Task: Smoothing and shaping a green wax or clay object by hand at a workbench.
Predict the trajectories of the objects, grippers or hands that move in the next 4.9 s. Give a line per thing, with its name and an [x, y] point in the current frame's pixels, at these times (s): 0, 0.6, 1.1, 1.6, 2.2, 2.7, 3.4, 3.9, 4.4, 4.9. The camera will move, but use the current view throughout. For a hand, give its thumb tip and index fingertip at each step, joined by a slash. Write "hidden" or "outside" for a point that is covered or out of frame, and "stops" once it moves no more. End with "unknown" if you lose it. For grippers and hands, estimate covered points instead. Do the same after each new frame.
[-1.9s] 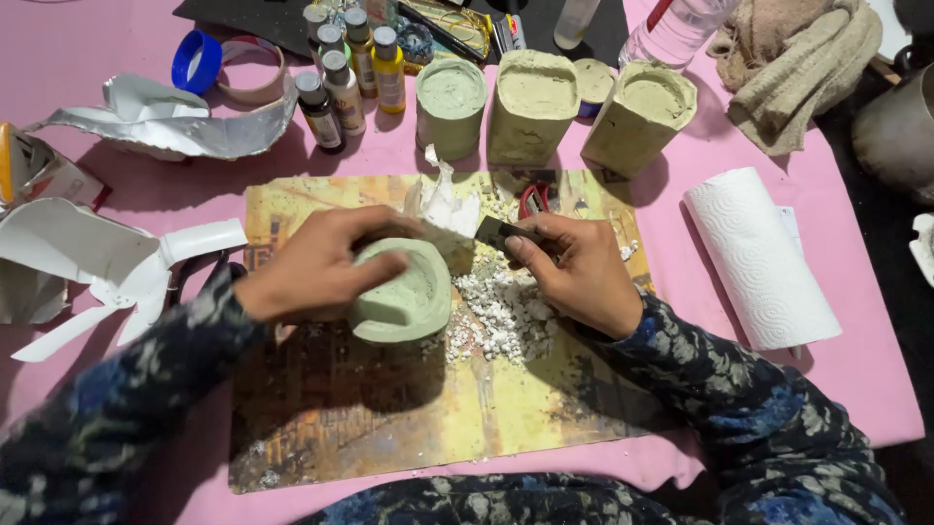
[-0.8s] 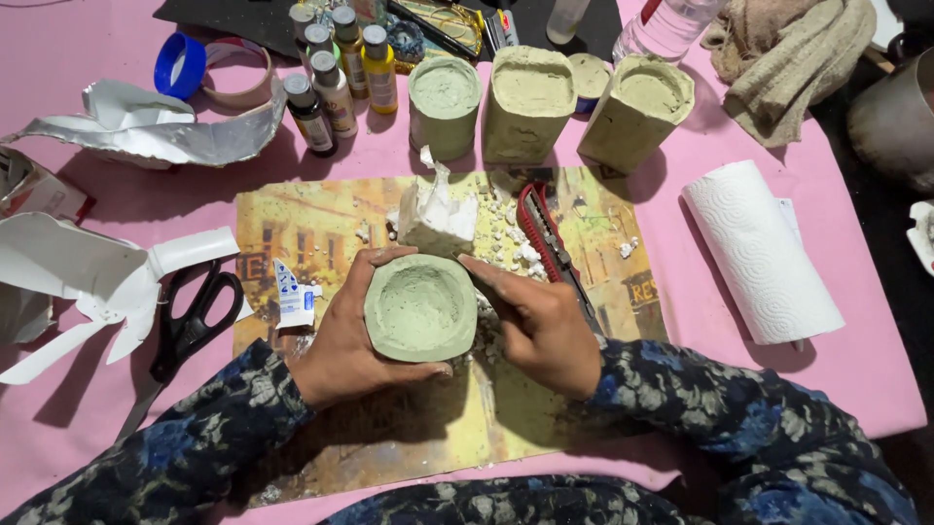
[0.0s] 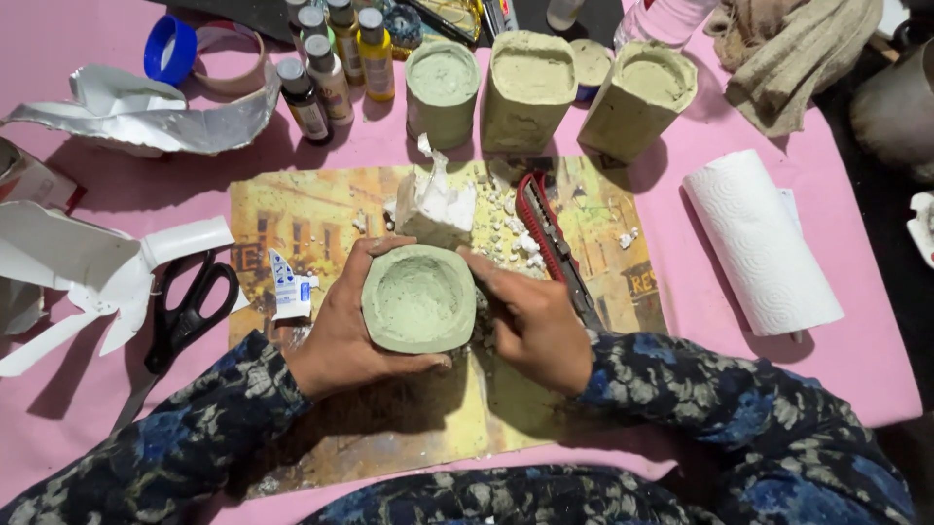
small folded piece of sandpaper: hidden hidden hidden hidden hidden hidden hidden [468, 280] [452, 261] [450, 262]

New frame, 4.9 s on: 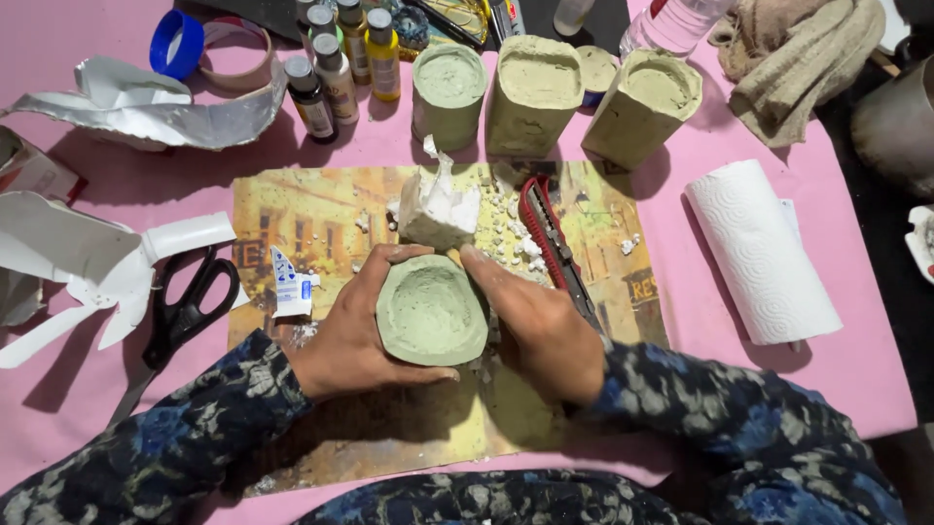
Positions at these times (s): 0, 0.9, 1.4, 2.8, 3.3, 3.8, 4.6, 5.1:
small folded piece of sandpaper: [460, 261] [459, 261] hidden hidden hidden hidden [453, 295] [437, 295]
left hand: [449, 378]/[427, 251] [450, 378]/[426, 253] [448, 381]/[426, 255] [434, 384]/[414, 260] [452, 376]/[403, 261] [418, 397]/[418, 304] [429, 396]/[430, 253] [405, 391]/[459, 245]
right hand: [508, 319]/[471, 247] [507, 320]/[470, 249] [534, 289]/[491, 240] [510, 334]/[481, 254] [488, 306]/[475, 270] [484, 300]/[459, 261] [469, 315]/[452, 282] [499, 319]/[441, 306]

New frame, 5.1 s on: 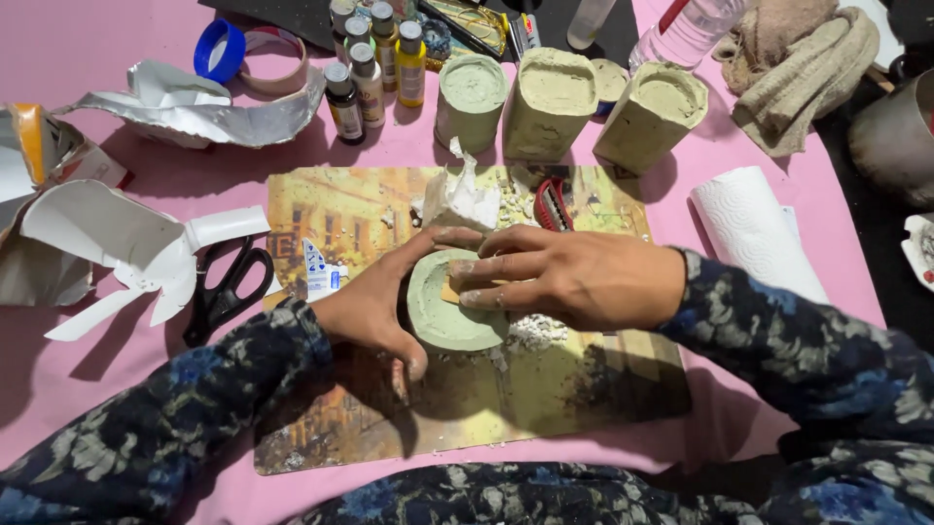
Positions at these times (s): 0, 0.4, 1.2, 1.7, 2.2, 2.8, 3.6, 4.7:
small folded piece of sandpaper: [457, 287] [454, 295] [453, 289] [460, 306] [470, 327] [483, 323] [446, 328] [446, 337]
left hand: [425, 379]/[477, 241] [439, 370]/[482, 255] [444, 361]/[478, 262] [445, 364]/[482, 265] [443, 368]/[483, 266] stops
right hand: [517, 312]/[461, 297] [512, 306]/[468, 300] [495, 305]/[467, 293] [485, 307]/[476, 302] [506, 334]/[489, 326] [510, 339]/[498, 322] [478, 345]/[472, 340] [487, 360]/[453, 341]

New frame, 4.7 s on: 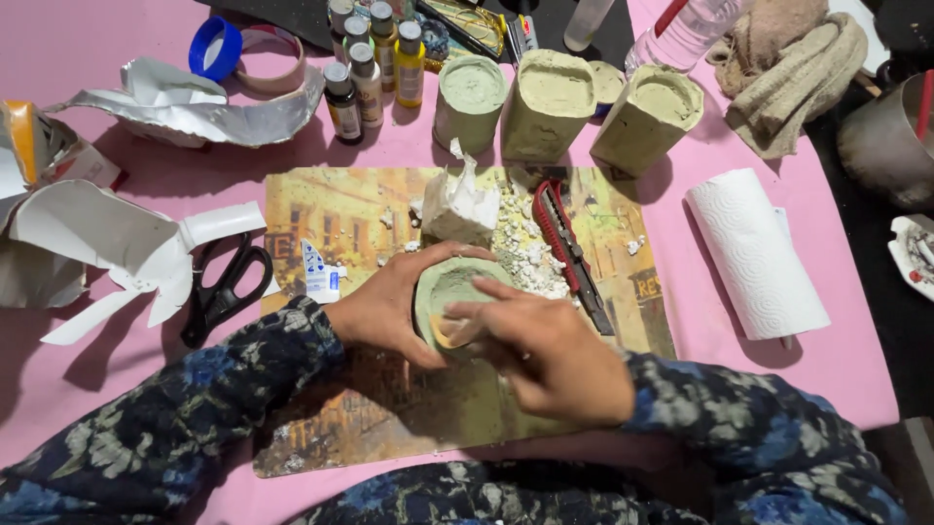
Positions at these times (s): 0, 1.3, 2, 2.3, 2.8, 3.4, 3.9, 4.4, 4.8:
small folded piece of sandpaper: [451, 331] [433, 267] [424, 341] [426, 334] [423, 336] [417, 322] [460, 241] [490, 291] [504, 284]
left hand: [445, 365]/[490, 263] [436, 362]/[466, 294] [446, 361]/[474, 266] [431, 369]/[473, 267] [439, 370]/[475, 275] [434, 375]/[478, 279] [433, 378]/[478, 273] [438, 377]/[479, 286] [438, 380]/[483, 284]
right hand: [491, 353]/[458, 335] [472, 293]/[461, 274] [469, 349]/[472, 340] [471, 339]/[466, 332] [464, 344]/[472, 338] [460, 336]/[445, 326] [512, 233]/[485, 239] [524, 293]/[507, 297] [536, 288]/[517, 266]

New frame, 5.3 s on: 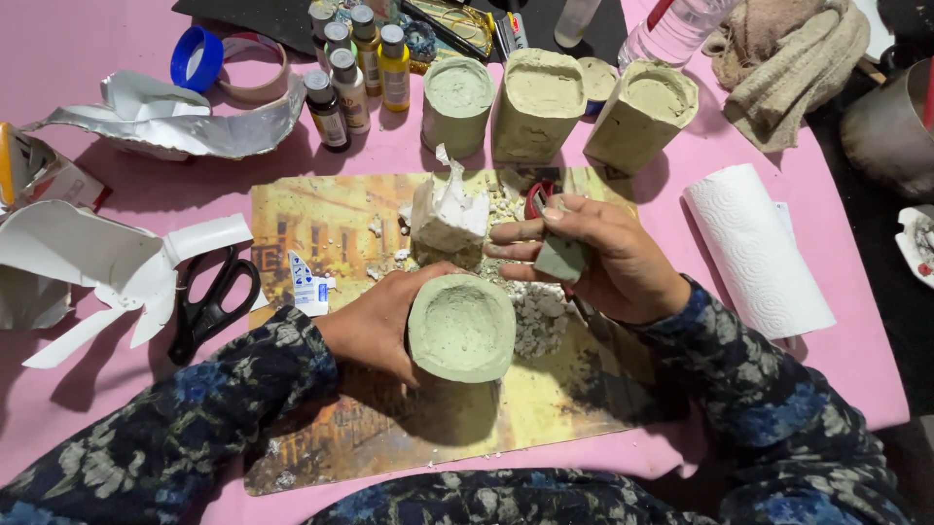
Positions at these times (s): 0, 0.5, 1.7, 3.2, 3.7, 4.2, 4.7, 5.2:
small folded piece of sandpaper: [560, 258] [429, 293] [421, 291] [486, 322] [484, 333] [477, 351] [469, 351] hidden
left hand: [432, 389]/[472, 291] [431, 381]/[464, 310] [433, 386]/[475, 263] [430, 391]/[471, 292] [429, 391]/[473, 296] [432, 390]/[475, 292] [429, 390]/[474, 296] [430, 388]/[471, 284]
right hand: [555, 208]/[530, 213] [472, 308]/[412, 275] [466, 302]/[408, 278] [544, 335]/[497, 328] [545, 332]/[496, 338] [520, 350]/[486, 348] [516, 361]/[472, 353] [509, 333]/[478, 324]

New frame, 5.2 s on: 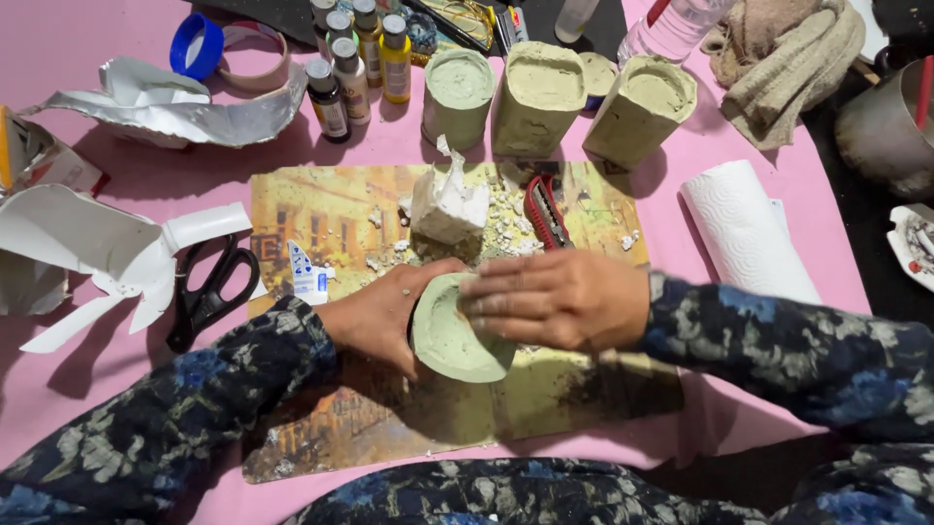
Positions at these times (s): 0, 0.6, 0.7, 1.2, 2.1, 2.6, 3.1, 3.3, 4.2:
small folded piece of sandpaper: hidden hidden hidden [461, 345] [465, 338] [464, 330] [463, 323] [462, 320] hidden
right hand: [509, 325]/[478, 316] [515, 335]/[478, 317] [525, 328]/[495, 310] [507, 369]/[465, 346] [512, 364]/[467, 345] [515, 340]/[478, 328] [507, 312]/[474, 295] [511, 343]/[462, 328] [511, 322]/[483, 310]

